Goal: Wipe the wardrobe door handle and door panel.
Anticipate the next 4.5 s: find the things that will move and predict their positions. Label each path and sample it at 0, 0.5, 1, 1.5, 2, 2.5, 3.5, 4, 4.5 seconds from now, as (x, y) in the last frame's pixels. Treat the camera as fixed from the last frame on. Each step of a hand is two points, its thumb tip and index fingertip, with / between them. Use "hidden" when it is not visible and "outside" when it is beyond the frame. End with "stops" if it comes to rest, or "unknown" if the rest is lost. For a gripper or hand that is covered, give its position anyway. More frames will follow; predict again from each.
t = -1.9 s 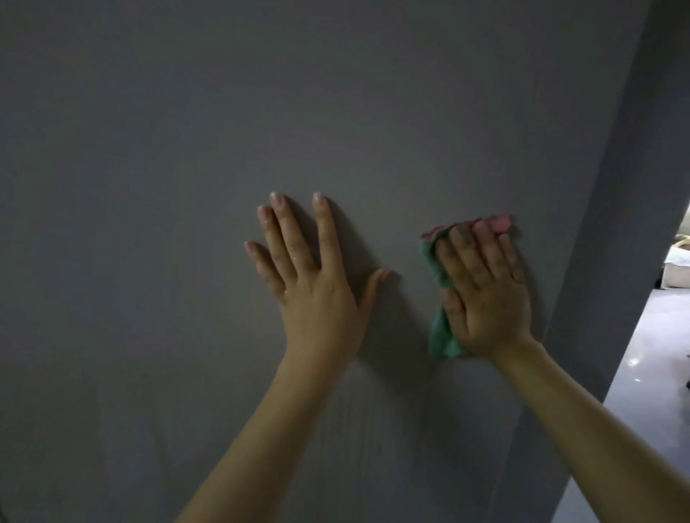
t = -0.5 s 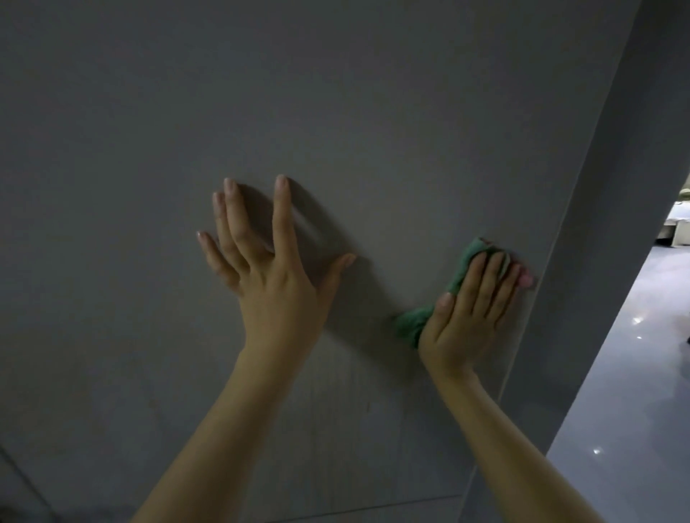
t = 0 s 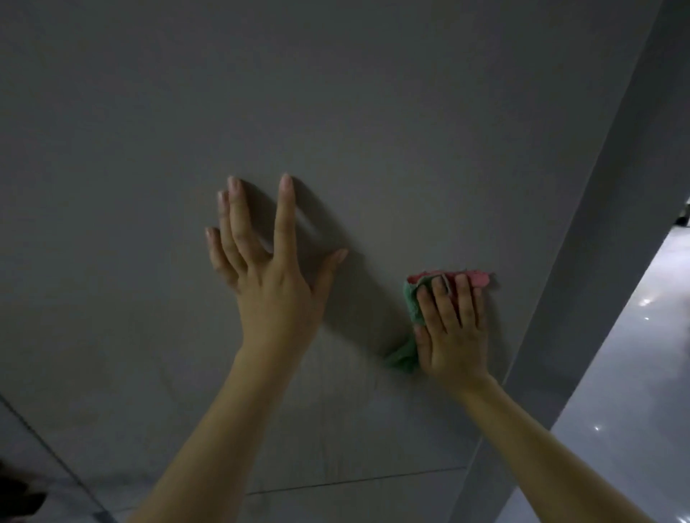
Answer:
green and pink cleaning cloth: (440, 313) (377, 311) (309, 287) (209, 284) (159, 293) (65, 319) outside outside (15, 402)
left hand: (343, 243)/(279, 183) (260, 272)/(207, 220) (139, 286)/(100, 238) (29, 311)/outside (32, 320)/outside outside outside outside outside
right hand: (414, 314)/(420, 277) (345, 315)/(344, 277) (278, 277)/(295, 237) (177, 283)/(197, 241) (138, 291)/(153, 246) (53, 318)/(28, 276) outside outside (34, 408)/outside

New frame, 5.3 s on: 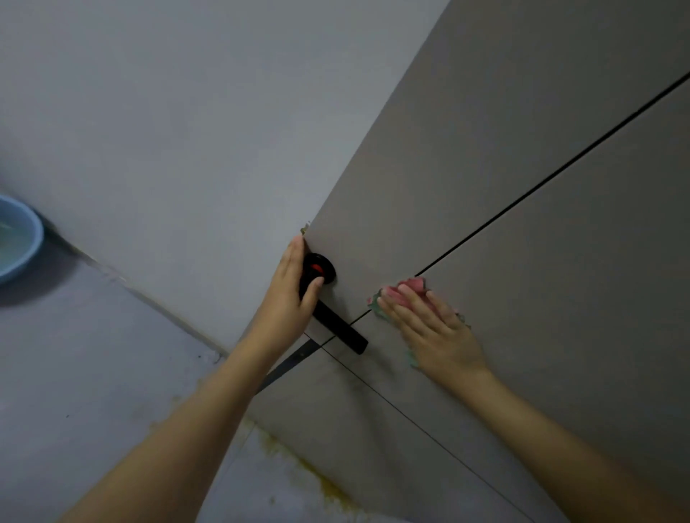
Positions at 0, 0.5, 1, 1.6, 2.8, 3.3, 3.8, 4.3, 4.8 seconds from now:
green and pink cleaning cloth: (415, 315) (410, 310) (477, 321) (603, 354) (590, 349) outside (687, 452) outside outside
left hand: (320, 275)/(299, 233) (324, 277)/(300, 233) (369, 291)/(355, 243) (446, 272)/(444, 216) (541, 294)/(451, 215) (668, 354)/(617, 267) (656, 350)/(606, 266) outside/(679, 313) outside
right hand: (418, 321)/(387, 289) (403, 328)/(387, 282) (436, 319)/(454, 279) (576, 333)/(632, 315) (560, 333)/(608, 305) (673, 419)/outside (648, 424)/outside outside outside

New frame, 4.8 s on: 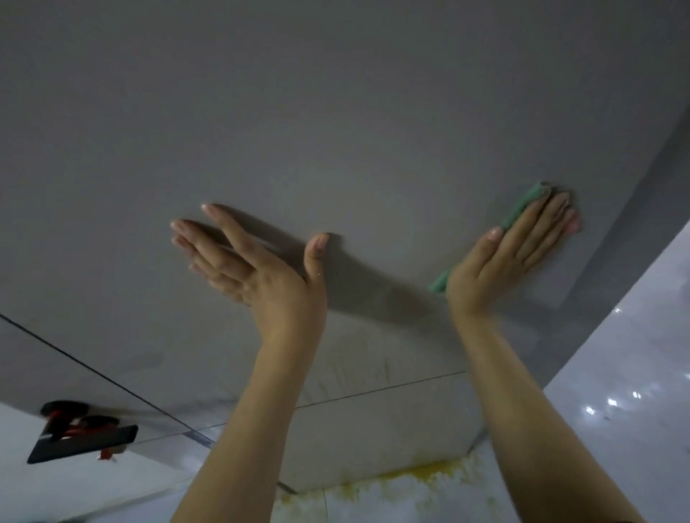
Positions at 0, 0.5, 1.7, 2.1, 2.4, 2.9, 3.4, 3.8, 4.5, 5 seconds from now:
green and pink cleaning cloth: (510, 235) (511, 240) (524, 289) (518, 289) (490, 294) (505, 290) (485, 267) (452, 260) (369, 339) (366, 346)
left hand: (326, 221)/(208, 214) (321, 222)/(204, 217) (435, 287)/(409, 224) (438, 281)/(413, 228) (426, 293)/(408, 235) (406, 309)/(384, 262) (357, 321)/(344, 274) (303, 320)/(269, 278) (256, 352)/(224, 317) (241, 367)/(211, 330)
right hand: (500, 222)/(534, 196) (494, 235)/(529, 200) (495, 277)/(506, 247) (495, 285)/(500, 255) (468, 293)/(468, 265) (482, 286)/(477, 263) (461, 263)/(476, 233) (421, 257)/(431, 224) (345, 342)/(320, 327) (341, 351)/(316, 336)

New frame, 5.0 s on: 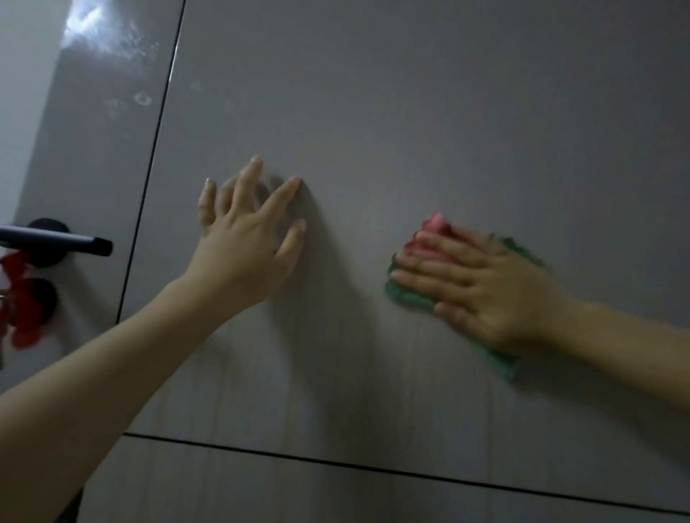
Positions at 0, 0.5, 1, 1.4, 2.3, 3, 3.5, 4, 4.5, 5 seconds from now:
green and pink cleaning cloth: (466, 285) (421, 239) (326, 203) (268, 257) (154, 331) (98, 427) (122, 460) (223, 386) (292, 338) (383, 296)
left hand: (298, 219)/(294, 173) (274, 218)/(272, 176) (126, 207)/(120, 180) (106, 216)/(109, 191) (79, 203)/(72, 192) (85, 201)/(70, 194) (86, 202)/(68, 198) (88, 201)/(72, 196) (81, 208)/(72, 201) (176, 237)/(176, 230)
right hand: (423, 292)/(393, 259) (379, 246)/(356, 207) (282, 202)/(273, 159) (219, 263)/(204, 222) (90, 343)/(87, 296) (43, 465)/(31, 425) (77, 494)/(60, 456) (186, 385)/(166, 348) (234, 344)/(219, 299) (333, 300)/(317, 254)

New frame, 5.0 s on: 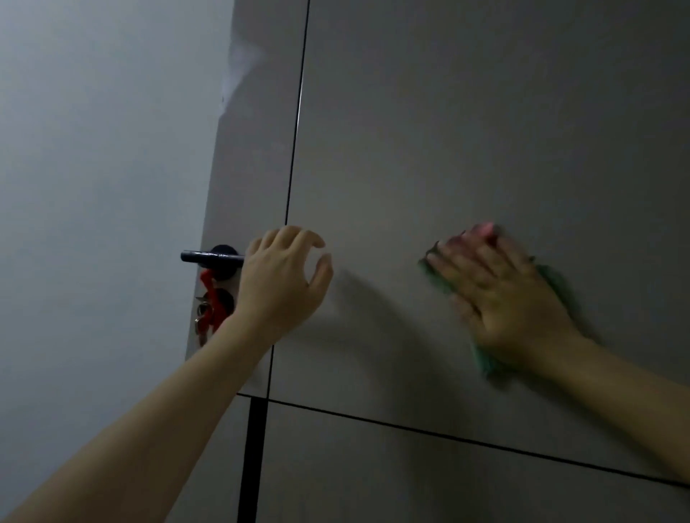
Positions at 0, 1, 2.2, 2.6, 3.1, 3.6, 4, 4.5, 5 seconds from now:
green and pink cleaning cloth: (496, 293) (648, 275) outside outside outside outside outside outside outside
left hand: (326, 253)/(316, 247) (453, 269)/(436, 229) (654, 318)/(628, 261) outside outside outside/(685, 308) outside/(657, 325) (603, 373)/(568, 306) (567, 377)/(529, 311)
right hand: (448, 298)/(429, 259) (599, 259)/(609, 209) outside outside outside outside outside outside outside

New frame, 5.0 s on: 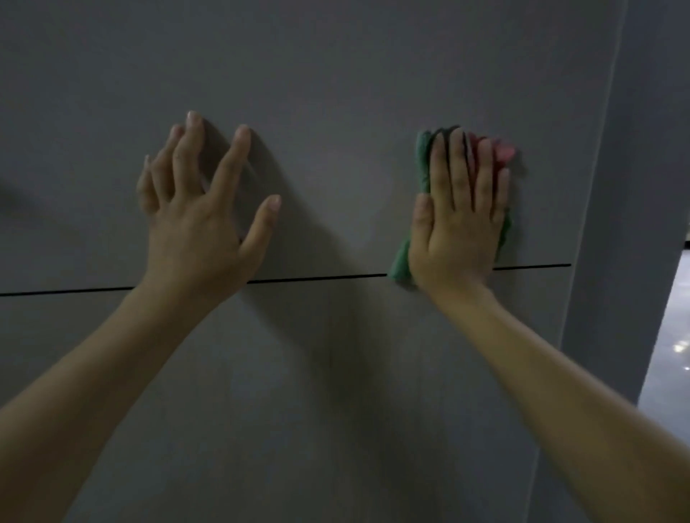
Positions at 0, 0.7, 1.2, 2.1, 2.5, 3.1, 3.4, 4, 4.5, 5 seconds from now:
green and pink cleaning cloth: (457, 203) (334, 286) (256, 272) (51, 288) outside outside outside outside outside (83, 406)
left hand: (271, 197)/(240, 127) (216, 218)/(182, 155) (122, 275)/(85, 228) outside outside outside outside outside outside outside
right hand: (424, 190)/(442, 139) (298, 300)/(274, 258) (216, 291)/(192, 246) (20, 314)/outside outside outside outside outside outside (75, 433)/(32, 415)

